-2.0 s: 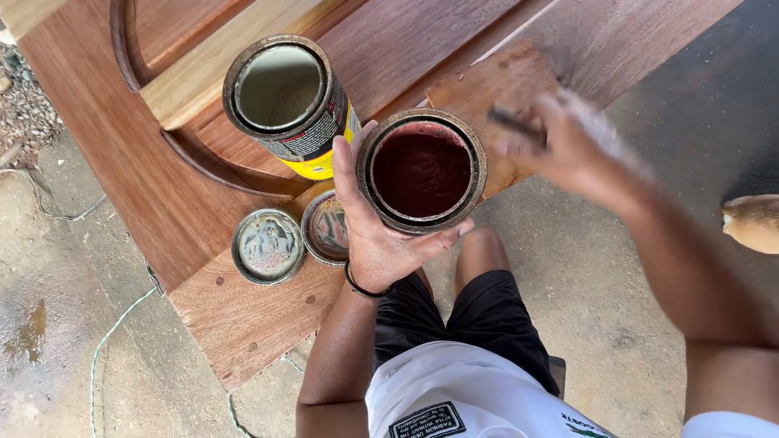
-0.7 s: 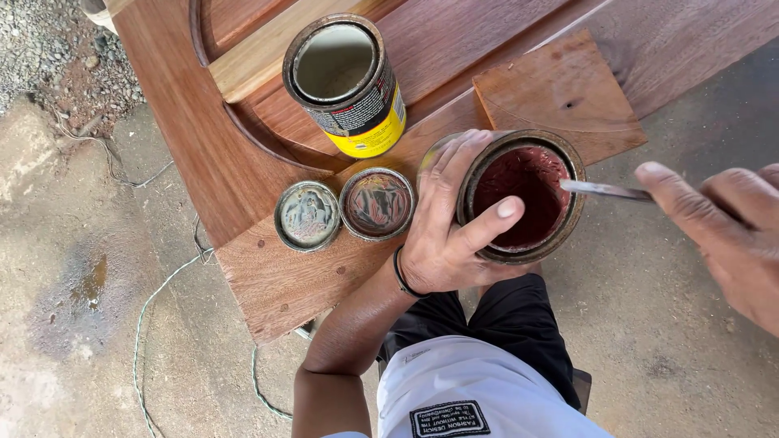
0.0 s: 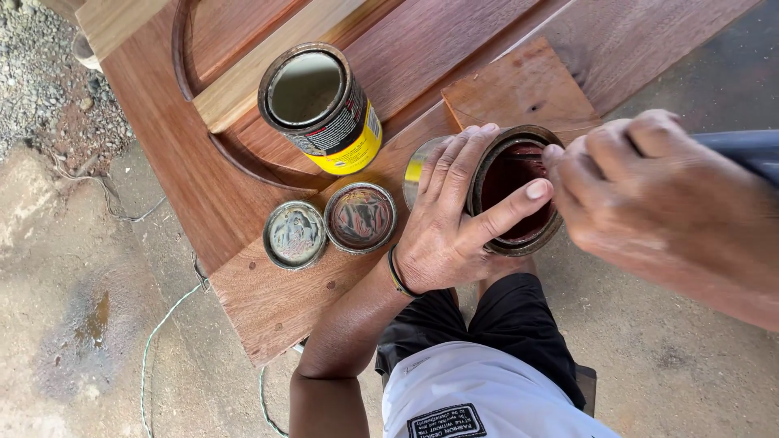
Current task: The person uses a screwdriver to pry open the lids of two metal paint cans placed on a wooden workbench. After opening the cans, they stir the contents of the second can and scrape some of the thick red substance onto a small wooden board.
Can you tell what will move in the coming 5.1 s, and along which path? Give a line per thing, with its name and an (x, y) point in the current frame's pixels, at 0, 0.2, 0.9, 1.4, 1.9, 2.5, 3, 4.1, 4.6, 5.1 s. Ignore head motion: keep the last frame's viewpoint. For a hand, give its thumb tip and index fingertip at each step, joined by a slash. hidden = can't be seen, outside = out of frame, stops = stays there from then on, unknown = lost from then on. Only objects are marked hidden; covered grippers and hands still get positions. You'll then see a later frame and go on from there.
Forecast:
metal can of red putty: (499, 189) (500, 192) (503, 195) (499, 195) (500, 196) (472, 169) (459, 161) (450, 158) stops
blue-handled flat metal tool: (669, 151) (661, 172) (665, 168) (671, 162) (676, 190) (606, 197) (561, 211) (550, 221) stops
left hand: (544, 254)/(541, 190) (549, 253)/(546, 197) (553, 257)/(552, 206) (549, 246)/(545, 205) (549, 246)/(540, 207) (507, 219)/(428, 151) (488, 210)/(393, 136) (473, 212)/(372, 127) stops
right hand: (576, 178)/(595, 166) (573, 178)/(592, 183) (566, 211)/(568, 219) (579, 213)/(570, 221) (581, 217)/(534, 201) (587, 211)/(555, 175) (539, 195)/(502, 194) (499, 195)/(514, 225) (501, 214)/(502, 181) (503, 192)/(480, 172)

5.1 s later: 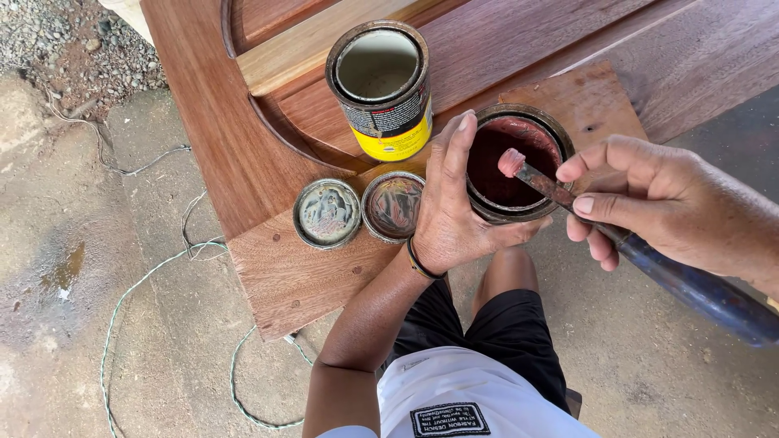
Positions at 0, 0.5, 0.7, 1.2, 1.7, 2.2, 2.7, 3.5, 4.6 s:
metal can of red putty: (511, 165) (503, 155) (491, 153) (490, 158) stops
blue-handled flat metal tool: (631, 243) (678, 266) (630, 274) (626, 243) (646, 249) (642, 251) (629, 249) (602, 255) (589, 256)
left hand: (541, 223)/(467, 120) (545, 206)/(455, 112) (541, 205)/(445, 112) (537, 210)/(446, 119) (566, 265)/(537, 282) (549, 251)/(555, 209) (554, 259)/(556, 213) stops
right hand: (585, 207)/(561, 183) (663, 240)/(653, 217) (604, 243)/(594, 233) (601, 226)/(592, 210) (610, 223)/(593, 202) (603, 225)/(593, 202) (600, 232)/(595, 206) (590, 252)/(580, 209) (582, 261)/(579, 225)

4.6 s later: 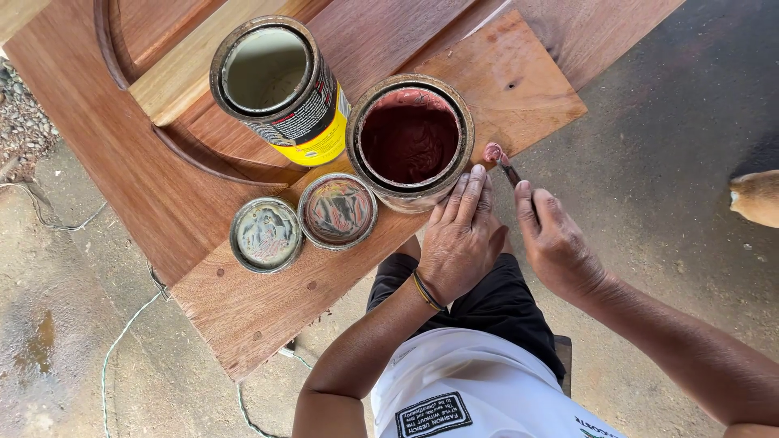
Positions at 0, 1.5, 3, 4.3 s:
metal can of red putty: (409, 142) (442, 154) (440, 151) (424, 141)
blue-handled flat metal tool: (537, 213) (587, 163) (590, 109) (553, 139)
left hand: (504, 226)/(490, 177) (474, 215)/(376, 156) (475, 209)/(364, 139) (462, 198)/(337, 125)
right hand: (532, 220)/(520, 185) (543, 189)/(512, 152) (493, 146)/(484, 159) (485, 146)/(459, 124)

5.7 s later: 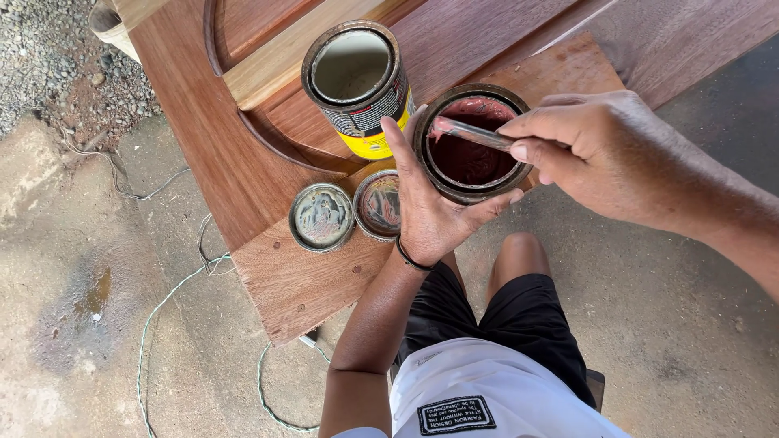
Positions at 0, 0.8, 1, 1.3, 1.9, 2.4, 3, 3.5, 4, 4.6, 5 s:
blue-handled flat metal tool: (578, 162) (582, 193) (589, 199) (589, 201) (602, 187) (618, 197) (640, 224) (639, 213) (633, 227) (607, 236) (600, 238)
left hand: (513, 198)/(383, 127) (515, 192)/(382, 119) (513, 192)/(383, 120) (514, 194)/(383, 120) (513, 191)/(387, 122) (511, 194)/(392, 119) (515, 194)/(390, 121) (515, 194)/(398, 132) (562, 236)/(553, 202) (559, 240)/(546, 194) (558, 240)/(548, 192)
right hand: (517, 149)/(499, 138) (535, 165)/(527, 171) (544, 165)/(518, 179) (545, 167)/(527, 166) (558, 161)/(539, 157) (587, 175)/(561, 175) (612, 198)/(597, 195) (612, 200)/(600, 195) (608, 216)/(595, 192) (589, 219)/(592, 192) (586, 217)/(588, 201)

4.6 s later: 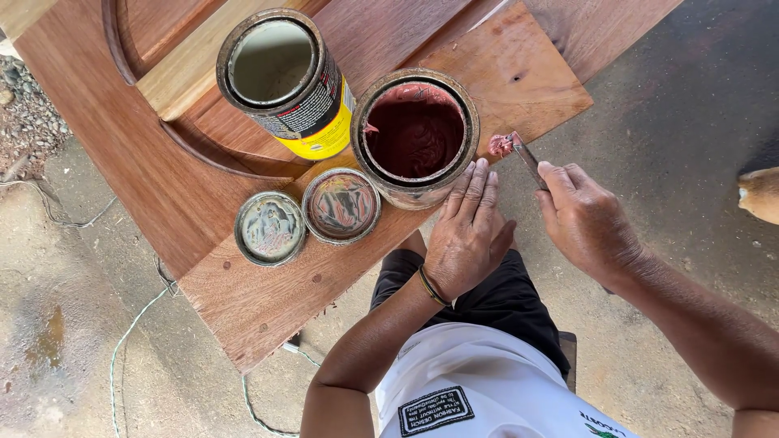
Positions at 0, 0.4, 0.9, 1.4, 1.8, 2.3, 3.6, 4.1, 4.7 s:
blue-handled flat metal tool: (560, 209) (553, 211) (549, 208) (553, 208) (542, 217) (529, 204) (524, 211) (525, 237) (515, 254)
small wooden board: (506, 78) (506, 78) (506, 78) (506, 78) (506, 78) (508, 77) (485, 65) stops
left hand: (514, 220)/(496, 176) (514, 220)/(497, 173) (516, 216)/(498, 172) (516, 217)/(497, 171) (516, 218)/(498, 172) (494, 218)/(495, 175) (486, 229)/(492, 200) (289, 266)/(275, 258) (305, 199)/(292, 197)
right hand: (541, 194)/(540, 167) (539, 192)/(538, 176) (539, 207)/(531, 171) (542, 210)/(532, 175) (540, 234)/(522, 192) (530, 186)/(521, 184) (525, 192)/(520, 191) (538, 211)/(531, 209) (518, 225)/(509, 224)

